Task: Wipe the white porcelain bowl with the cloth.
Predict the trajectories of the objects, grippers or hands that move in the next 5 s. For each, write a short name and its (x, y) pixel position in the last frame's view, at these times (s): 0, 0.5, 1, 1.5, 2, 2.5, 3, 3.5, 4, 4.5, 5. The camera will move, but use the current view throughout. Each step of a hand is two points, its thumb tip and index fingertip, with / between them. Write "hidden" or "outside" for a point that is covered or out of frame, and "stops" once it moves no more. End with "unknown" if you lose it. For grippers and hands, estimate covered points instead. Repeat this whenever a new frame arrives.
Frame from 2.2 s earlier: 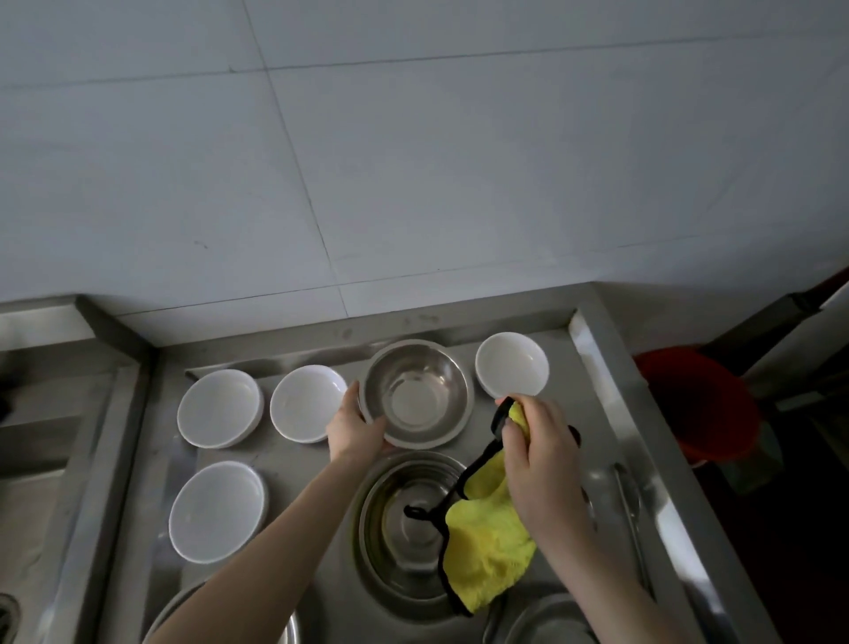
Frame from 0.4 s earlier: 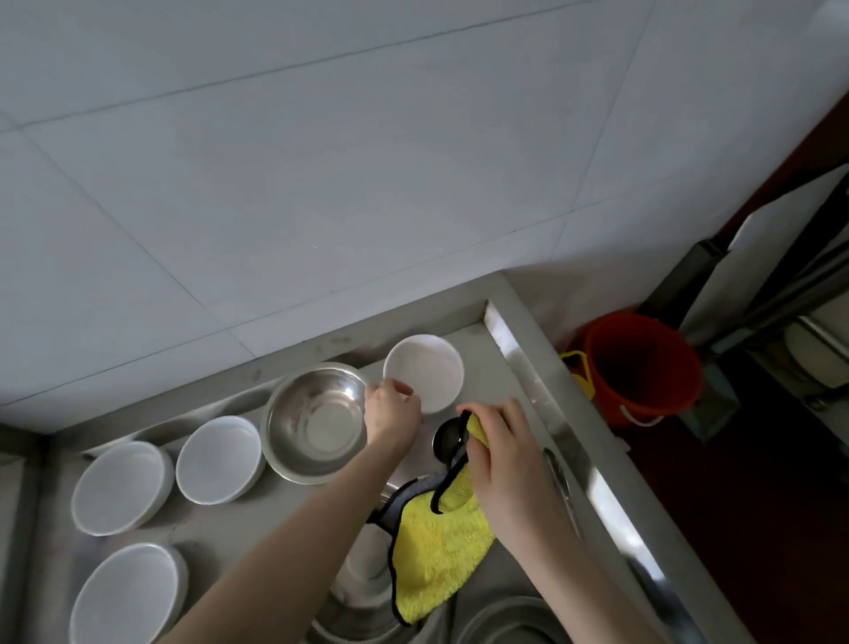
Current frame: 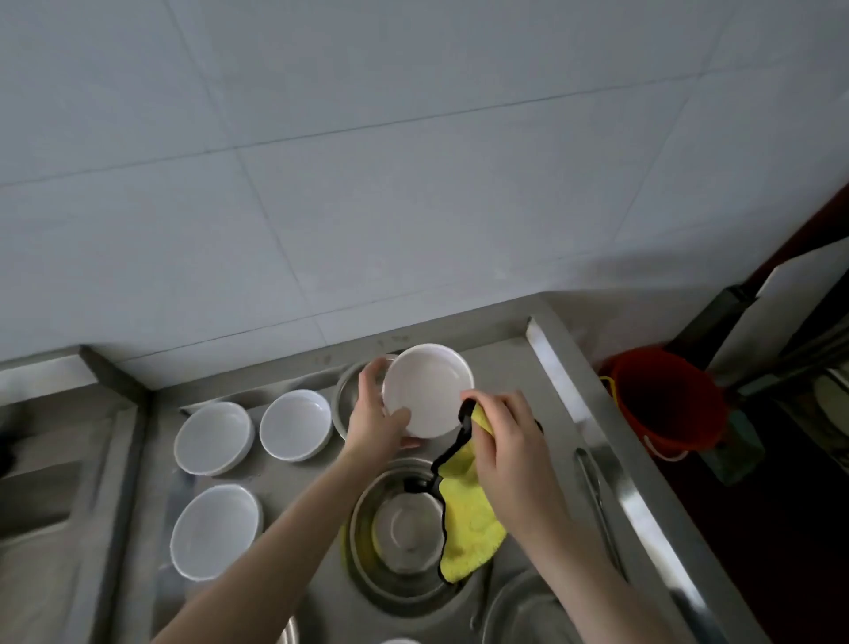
yellow cloth with black trim: (468, 511) (342, 604) outside outside outside outside outside outside (236, 591) (292, 597) (305, 597)
white porcelain bowl: (428, 389) (253, 532) (166, 602) (138, 638) (85, 638) (94, 616) (112, 633) (134, 602) (117, 615) (137, 633) outside
left hand: (405, 414)/(394, 363) (284, 551)/(277, 484) (191, 642)/(170, 533) outside/(168, 567) outside/(112, 567) (56, 620)/(127, 566) (115, 606)/(132, 555) (112, 580)/(140, 539) (116, 584)/(148, 532) (129, 598)/(145, 535) (151, 599)/(176, 549)
right hand: (475, 419)/(463, 393) (304, 483)/(288, 434) outside/(216, 628) outside/(173, 617) outside/(213, 628) outside/(61, 635) outside/(235, 552) outside/(222, 620) (256, 581)/(219, 550) (264, 529)/(287, 436) (298, 507)/(297, 480)

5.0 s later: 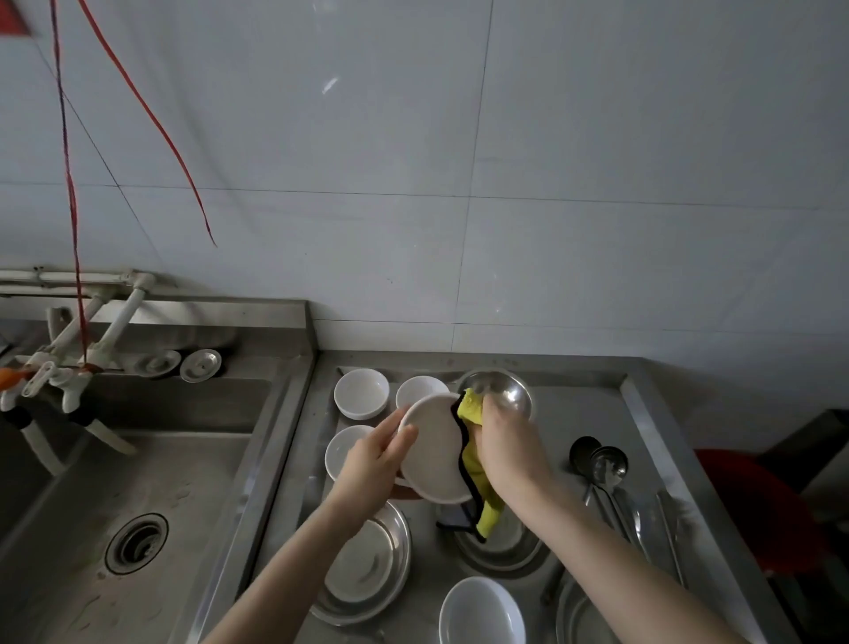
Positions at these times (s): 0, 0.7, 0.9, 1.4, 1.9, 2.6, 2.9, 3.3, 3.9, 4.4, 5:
yellow cloth with black trim: (478, 471) (477, 461) (482, 467) (473, 484) (476, 484) (492, 501) (481, 489) (474, 488) (468, 498) (461, 482) (457, 496)
white porcelain bowl: (440, 447) (450, 468) (445, 443) (444, 440) (449, 437) (458, 476) (457, 437) (450, 438) (439, 466) (444, 454) (421, 441)
left hand: (414, 423)/(430, 402) (420, 447)/(460, 407) (432, 447)/(424, 385) (434, 459)/(423, 402) (420, 445)/(417, 419) (443, 437)/(463, 425) (422, 440)/(437, 409) (419, 444)/(426, 412) (412, 448)/(438, 411) (430, 409)/(442, 416) (413, 420)/(413, 403)
right hand: (488, 411)/(484, 400) (489, 421)/(470, 401) (493, 419)/(488, 393) (487, 428)/(483, 395) (493, 424)/(491, 398) (492, 438)/(470, 410) (501, 427)/(497, 396) (495, 426)/(493, 399) (479, 435)/(464, 410) (483, 454)/(473, 405) (466, 464)/(458, 422)

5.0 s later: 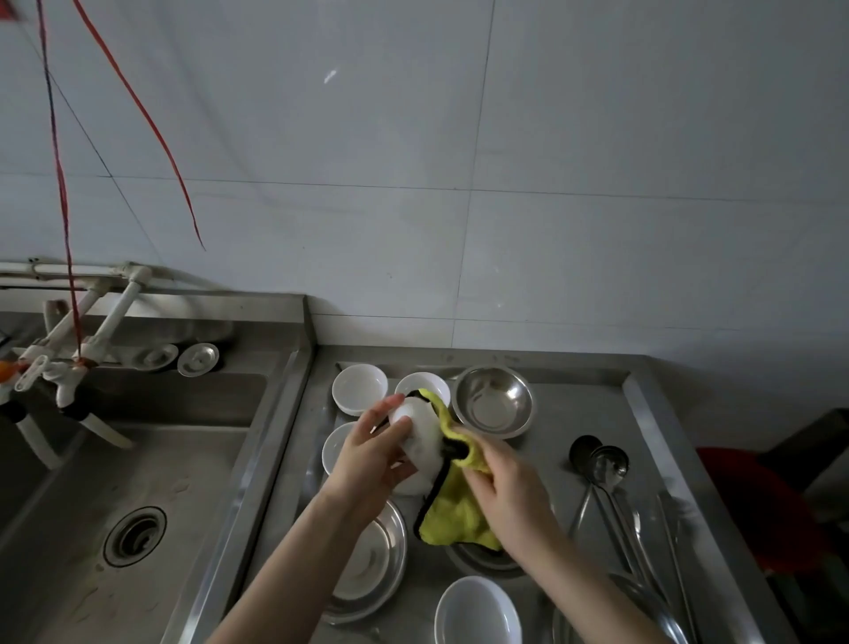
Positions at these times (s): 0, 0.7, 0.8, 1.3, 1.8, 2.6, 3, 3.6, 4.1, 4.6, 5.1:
yellow cloth with black trim: (454, 498) (446, 478) (452, 458) (430, 468) (433, 462) (426, 434) (433, 495) (447, 482) (433, 481) (437, 502) (457, 492)
white porcelain bowl: (418, 441) (404, 406) (407, 404) (400, 401) (400, 407) (396, 420) (394, 415) (404, 420) (398, 415) (374, 408) (376, 380)
left hand: (410, 419)/(410, 402) (382, 394)/(381, 366) (385, 393)/(385, 365) (391, 401)/(391, 371) (389, 406)/(387, 375) (388, 412)/(383, 378) (375, 401)/(379, 376) (393, 416)/(396, 382) (381, 402)/(381, 373) (377, 410)/(378, 383) (371, 408)/(376, 375)
right hand: (463, 465)/(455, 422) (445, 424)/(438, 404) (446, 411)/(437, 401) (424, 413)/(424, 378) (424, 429)/(423, 388) (414, 468)/(398, 411) (429, 484)/(423, 414) (438, 397)/(427, 377) (428, 480)/(422, 412) (424, 477)/(408, 438) (414, 460)/(413, 428)

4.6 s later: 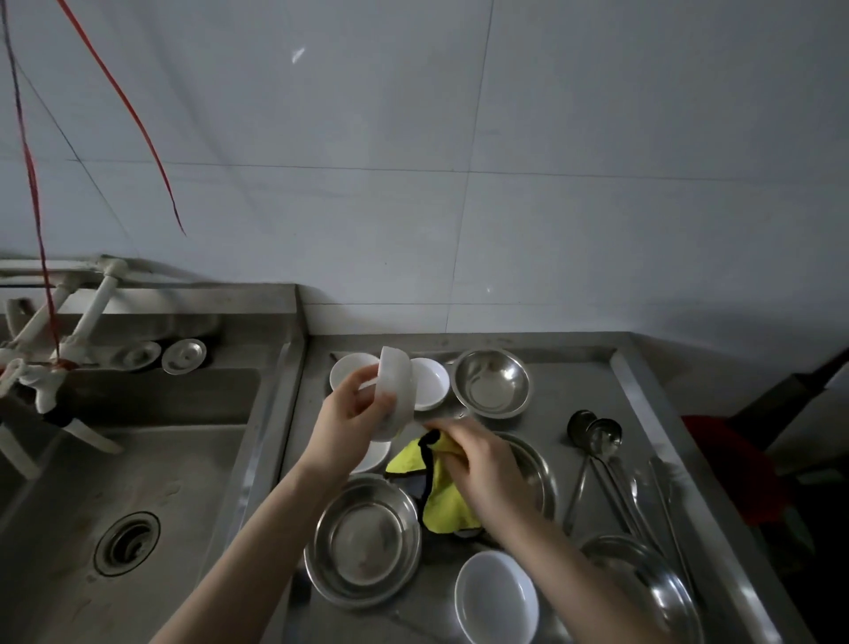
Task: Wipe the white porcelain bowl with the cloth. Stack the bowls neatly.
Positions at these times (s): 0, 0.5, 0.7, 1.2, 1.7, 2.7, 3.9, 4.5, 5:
yellow cloth with black trim: (438, 485) (456, 474) (436, 508) (403, 577) (396, 621) stops
white porcelain bowl: (393, 393) (394, 365) (375, 381) (356, 557) (444, 579) (478, 403) (421, 371) (420, 374) (400, 349)
left hand: (396, 396)/(394, 368) (392, 393)/(395, 360) (378, 409)/(385, 374) (372, 589)/(378, 533) (460, 637)/(485, 594) (459, 425)/(440, 388) (431, 397)/(403, 369) (438, 406)/(407, 373) (415, 381)/(384, 349)
right hand: (445, 458)/(426, 421) (438, 442)/(435, 410) (411, 486)/(408, 450) (399, 642)/(392, 601) (508, 566)/(495, 531) (507, 406)/(505, 396) (443, 374)/(439, 355) (436, 371)/(425, 342) (422, 347)/(410, 317)

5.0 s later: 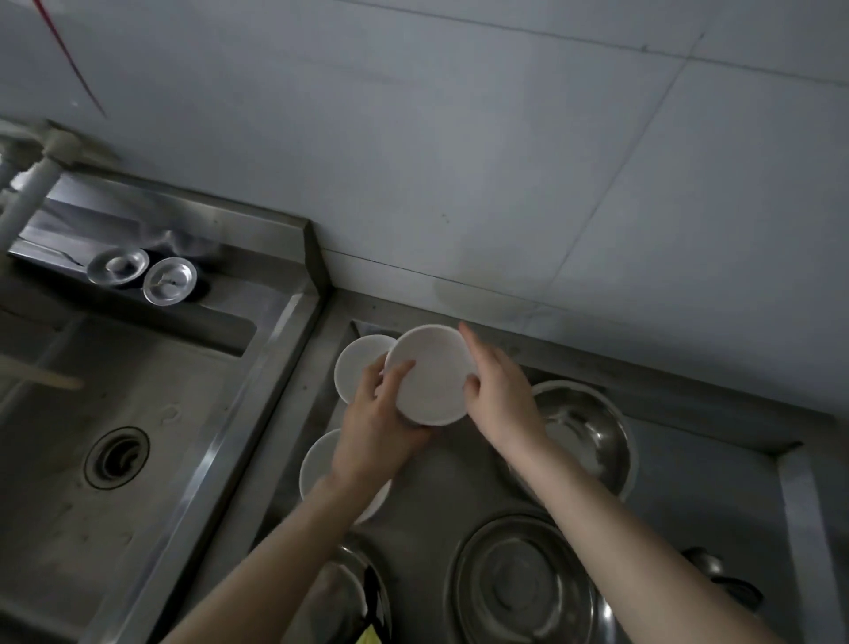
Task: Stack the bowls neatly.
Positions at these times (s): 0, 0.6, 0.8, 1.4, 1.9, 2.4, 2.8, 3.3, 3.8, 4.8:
white porcelain bowl: (432, 374) (368, 359) (368, 359) (368, 359) (356, 367) (316, 472) (325, 486) (339, 454) (367, 406) (367, 406)
white porcelain bowl: (361, 367) (361, 367) (361, 367) (358, 394) (356, 418) hidden hidden hidden (371, 458) (371, 458)
white porcelain bowl: (329, 471) (329, 471) (329, 471) (329, 471) (329, 471) (337, 482) (343, 491) (350, 501) (374, 463) (374, 463)
left hand: (444, 430)/(410, 362) (374, 406)/(348, 343) (379, 408)/(346, 334) (384, 403)/(340, 331) (376, 417)/(331, 346) (341, 543)/(288, 447) (346, 549)/(298, 461) (358, 520)/(312, 433) (354, 490)/(312, 401) outside/(233, 587)
right hand: (471, 374)/(466, 319) (395, 361)/(401, 313) (392, 364)/(402, 314) (383, 373)/(406, 321) (381, 386)/(401, 327) (345, 490)/(368, 414) (352, 504)/(380, 431) (366, 473)/(400, 420) (387, 450)/(437, 409) outside/(407, 568)

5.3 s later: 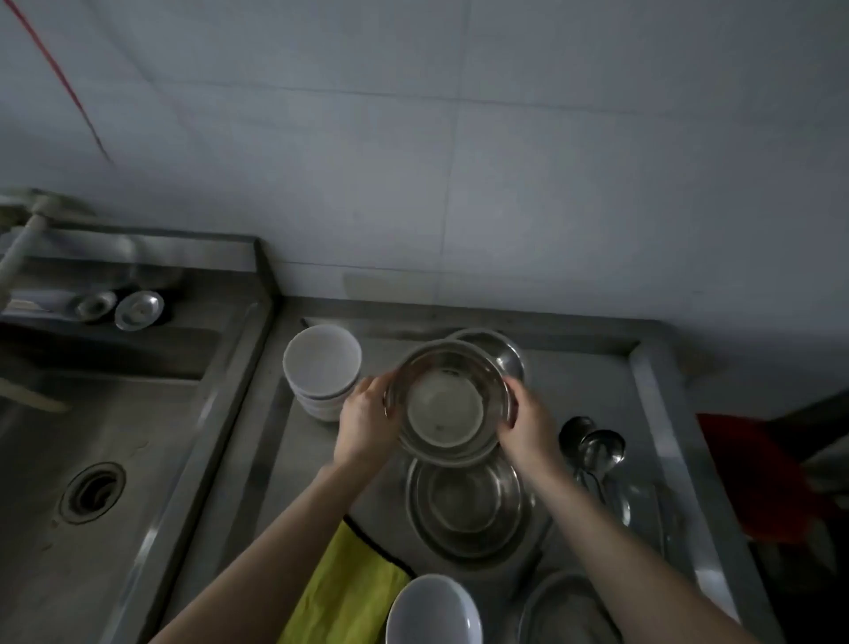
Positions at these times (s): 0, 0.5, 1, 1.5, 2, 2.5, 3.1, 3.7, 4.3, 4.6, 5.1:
stainless steel bowl: (448, 402) (484, 365) (481, 369) (484, 370) (484, 370) (484, 370) hidden hidden hidden hidden hidden
wide stainless steel bowl: (573, 619) (573, 619) (573, 619) (573, 619) (561, 636) (548, 558) (485, 379) (475, 384) (525, 375) (582, 381) (591, 392)
left hand: (397, 401)/(398, 373) (439, 369)/(444, 340) (442, 377)/(442, 347) (459, 487)/(460, 459) (542, 639)/(542, 594) (519, 568)/(526, 538) (449, 372)/(453, 346) (440, 363)/(444, 344) (498, 358)/(501, 336) (554, 365)/(559, 339) (571, 373)/(572, 349)
right hand: (498, 417)/(499, 378) (522, 380)/(525, 357) (517, 394)/(524, 362) (505, 485)/(499, 466) outside/(646, 607) (661, 603)/(654, 557) (549, 377)/(545, 355) (532, 378)/(528, 351) (583, 377)/(591, 343) (645, 389)/(656, 349) (655, 395)/(666, 364)

